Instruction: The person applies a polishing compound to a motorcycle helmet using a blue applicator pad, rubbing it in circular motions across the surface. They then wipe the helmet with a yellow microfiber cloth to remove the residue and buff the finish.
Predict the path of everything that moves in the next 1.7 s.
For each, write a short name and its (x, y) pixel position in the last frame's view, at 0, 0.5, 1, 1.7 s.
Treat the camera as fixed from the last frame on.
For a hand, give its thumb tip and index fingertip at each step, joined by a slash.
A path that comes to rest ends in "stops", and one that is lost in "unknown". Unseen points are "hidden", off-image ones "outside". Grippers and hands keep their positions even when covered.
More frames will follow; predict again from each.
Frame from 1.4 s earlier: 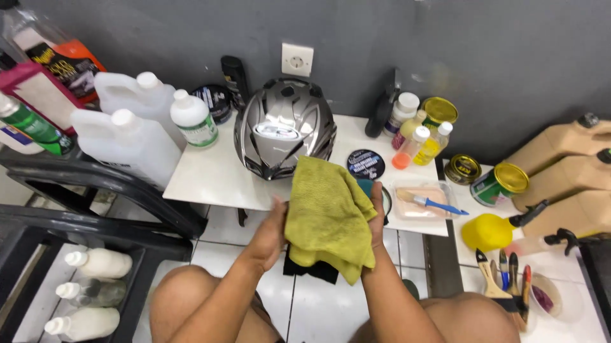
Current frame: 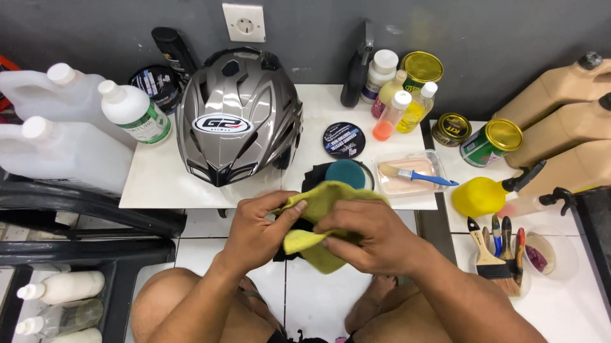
yellow microfiber cloth: (325, 221) (310, 235) (282, 232) (147, 199)
left hand: (302, 205)/(306, 201) (294, 222)/(300, 209) (217, 210)/(230, 204) (115, 180)/(100, 171)
right hand: (325, 235)/(316, 233) (319, 243)/(330, 227) (324, 230)/(329, 194) (178, 209)/(191, 185)

